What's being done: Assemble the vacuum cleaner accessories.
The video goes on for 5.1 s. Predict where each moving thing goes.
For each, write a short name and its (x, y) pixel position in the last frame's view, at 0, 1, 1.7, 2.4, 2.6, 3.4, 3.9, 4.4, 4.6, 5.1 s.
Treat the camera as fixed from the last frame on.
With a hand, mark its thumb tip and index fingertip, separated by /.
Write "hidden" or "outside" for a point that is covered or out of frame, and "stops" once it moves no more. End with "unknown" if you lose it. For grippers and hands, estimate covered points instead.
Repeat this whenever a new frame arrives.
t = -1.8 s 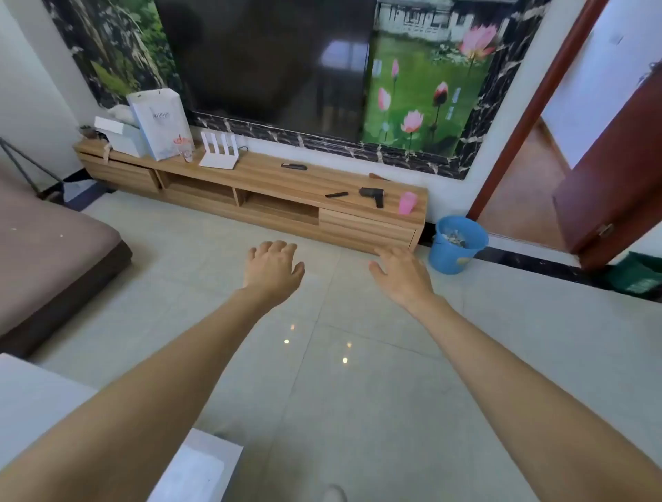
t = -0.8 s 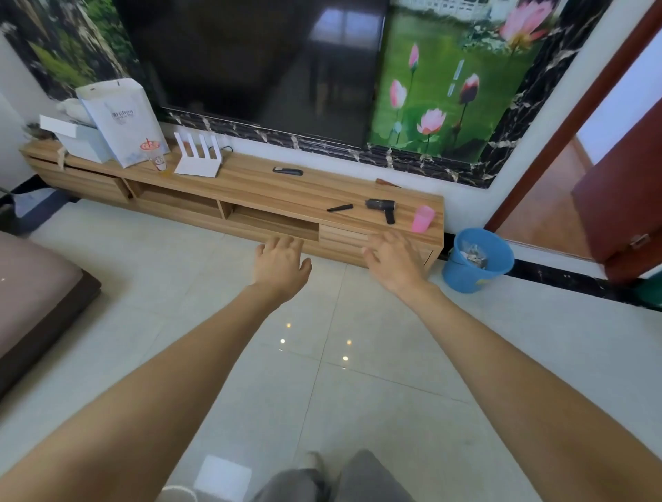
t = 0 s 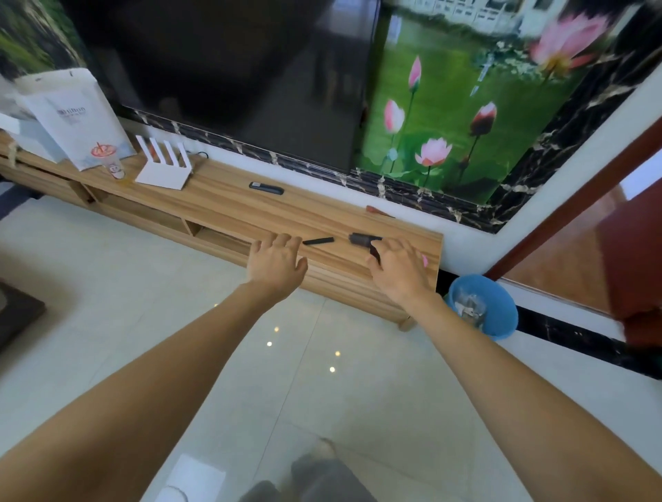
black handheld vacuum cleaner: (364, 240) (364, 240) (364, 240) (364, 240) (366, 242) (367, 213) (361, 170) (345, 107) (339, 77) (334, 50)
black crevice nozzle: (318, 241) (318, 241) (318, 241) (318, 241) (318, 242) (318, 210) (301, 167) (274, 113) (268, 82) (258, 53)
left hand: (302, 256)/(296, 236) (330, 191)/(326, 183) (336, 205)/(331, 199) (328, 251)/(324, 240) (322, 249)/(324, 242) (325, 214)/(326, 209) (312, 172)/(313, 164) (289, 116)/(289, 106) (281, 84)/(283, 72) (276, 58)/(275, 39)
right hand: (372, 255)/(374, 244) (368, 193)/(369, 190) (366, 207)/(366, 203) (358, 248)/(360, 233) (360, 250)/(360, 235) (362, 223)/(358, 206) (356, 183)/(350, 161) (336, 123)/(328, 94) (328, 90)/(320, 62) (324, 69)/(313, 32)

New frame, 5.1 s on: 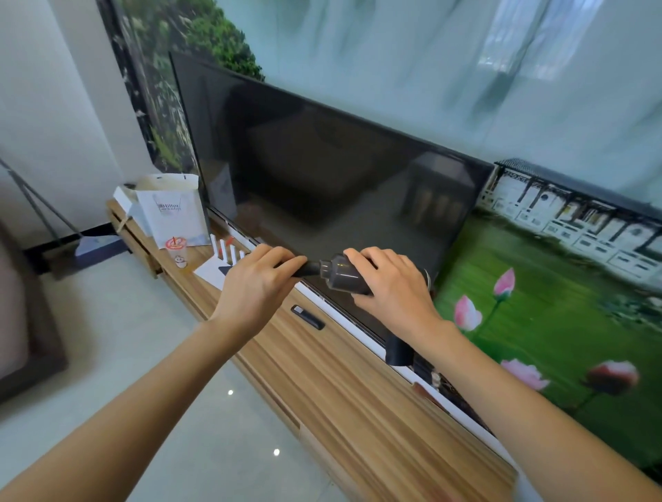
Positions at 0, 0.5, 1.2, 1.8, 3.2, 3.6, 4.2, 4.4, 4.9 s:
black handheld vacuum cleaner: (376, 279) (375, 285) (368, 298) (365, 304) (354, 328) (354, 334) (355, 334) (355, 330) (322, 288)
black crevice nozzle: (271, 269) (266, 280) (250, 297) (243, 304) (222, 335) (216, 342) (216, 341) (211, 343) (179, 303)
left hand: (294, 276)/(297, 258) (292, 283)/(296, 265) (281, 301)/(288, 277) (280, 302)/(284, 280) (274, 319)/(283, 295) (273, 324)/(284, 301) (276, 321)/(288, 297) (273, 322)/(282, 298) (243, 294)/(250, 269)
right hand: (359, 295)/(354, 253) (360, 298)/(355, 257) (352, 312)/(345, 265) (352, 315)/(343, 267) (332, 329)/(329, 283) (336, 335)/(325, 290) (339, 332)/(324, 284) (341, 331)/(326, 279) (336, 321)/(346, 245)

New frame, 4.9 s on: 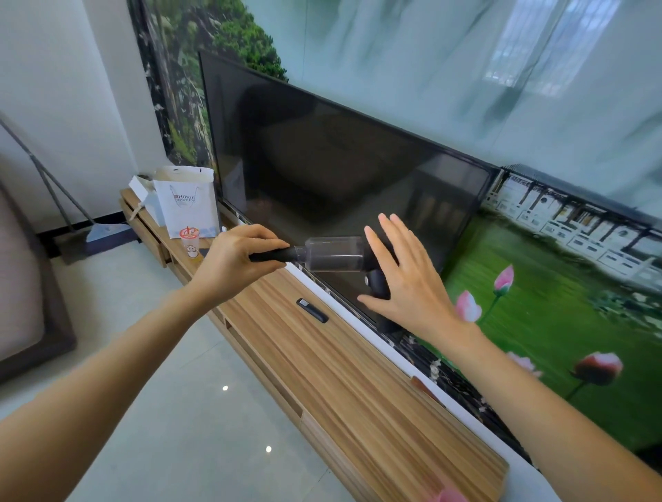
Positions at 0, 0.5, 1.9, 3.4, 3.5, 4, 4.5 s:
black handheld vacuum cleaner: (358, 256) (358, 238) (373, 238) (368, 200) (366, 199) (362, 200) (367, 197)
black crevice nozzle: (253, 254) (248, 240) (264, 222) (247, 178) (246, 178) (247, 180) (255, 169)
left hand: (280, 266)/(287, 244) (274, 249)/(281, 228) (289, 233)/(296, 212) (339, 273)/(358, 229) stops
right hand: (360, 293)/(373, 226) (355, 291)/(372, 258) (359, 308)/(366, 285) (350, 269)/(357, 251) (350, 269)/(355, 250) (347, 262)/(353, 246) (351, 254)/(353, 246)

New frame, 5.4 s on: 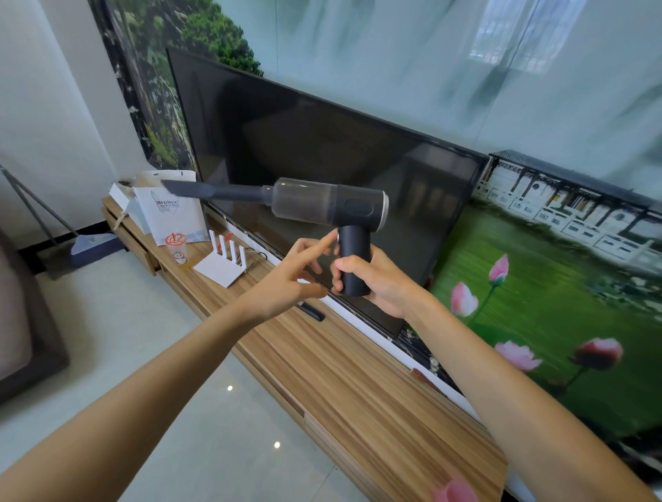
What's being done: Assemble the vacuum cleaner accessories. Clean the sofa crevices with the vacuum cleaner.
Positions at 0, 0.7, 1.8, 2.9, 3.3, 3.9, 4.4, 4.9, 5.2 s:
black handheld vacuum cleaner: (339, 206) (331, 213) (327, 213) (205, 285) (35, 321) outside outside outside outside
black crevice nozzle: (214, 191) (206, 205) (206, 192) (20, 305) outside outside outside outside outside
left hand: (325, 289)/(341, 234) (312, 291)/(334, 247) (300, 297)/(310, 257) (231, 409)/(238, 375) (71, 442)/(86, 408) outside outside outside outside
right hand: (334, 264)/(334, 260) (328, 271)/(330, 266) (317, 273)/(321, 265) (214, 353)/(219, 348) (57, 386)/(63, 374) outside outside outside outside

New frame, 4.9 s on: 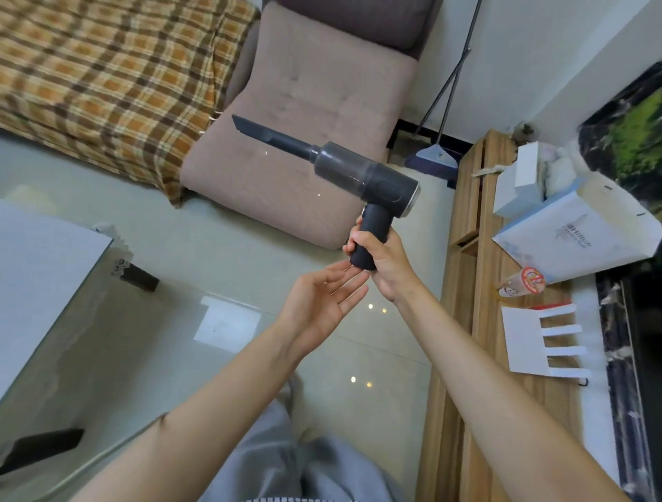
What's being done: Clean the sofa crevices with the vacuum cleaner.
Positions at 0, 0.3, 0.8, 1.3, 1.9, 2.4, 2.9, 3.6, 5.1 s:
black handheld vacuum cleaner: (370, 182) (317, 105) (271, 46) outside outside outside (223, 34) (226, 90) (213, 106)
black crevice nozzle: (273, 138) (222, 60) (183, 11) outside outside outside (188, 7) (206, 69) (199, 93)
left hand: (345, 276)/(358, 265) (293, 186)/(307, 177) (260, 111)/(270, 105) (243, 52)/(252, 52) (207, 13)/(220, 17) (172, 1)/(186, 5) (195, 58)/(206, 61) (177, 125)/(179, 112) (180, 138)/(180, 121)
right hand: (350, 236)/(356, 227) (301, 156)/(307, 148) (262, 91)/(267, 86) (241, 36)/(247, 37) (217, 6)/(223, 4) outside (209, 57)/(213, 54) (211, 108)/(216, 103) (203, 123)/(208, 118)

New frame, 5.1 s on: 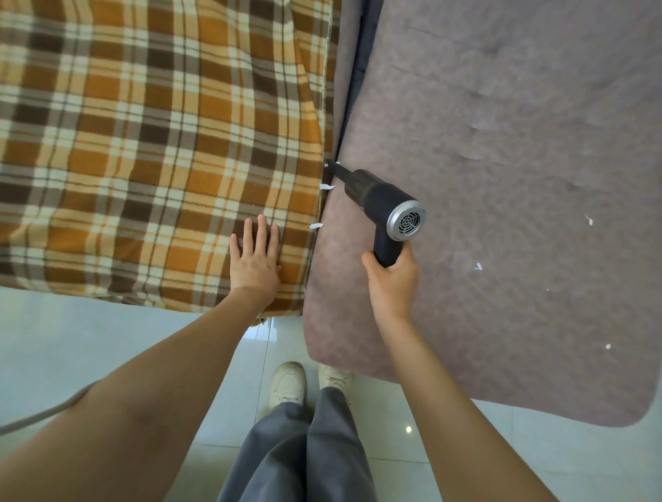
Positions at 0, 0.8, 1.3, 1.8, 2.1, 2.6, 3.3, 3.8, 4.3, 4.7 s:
black handheld vacuum cleaner: (384, 205) (392, 210) (381, 225) (379, 240) (379, 241) (384, 251) (386, 216) (407, 271) (389, 291) (379, 284)
black crevice nozzle: (337, 170) (344, 173) (333, 186) (330, 202) (332, 209) (337, 218) (339, 186) (348, 226) (332, 251) (327, 248)
left hand: (281, 258)/(271, 219) (281, 259)/(272, 220) (281, 258)/(272, 220) (281, 262)/(273, 221) (280, 262)/(273, 223) (280, 275)/(272, 236) stops
right hand: (366, 254)/(379, 242) (373, 260)/(386, 247) (366, 277)/(379, 263) (363, 293)/(376, 280) (363, 293)/(376, 280) (369, 305)/(381, 291) (372, 268)/(384, 254) (387, 325)/(400, 316) (371, 345)/(385, 337) (362, 336)/(375, 324)

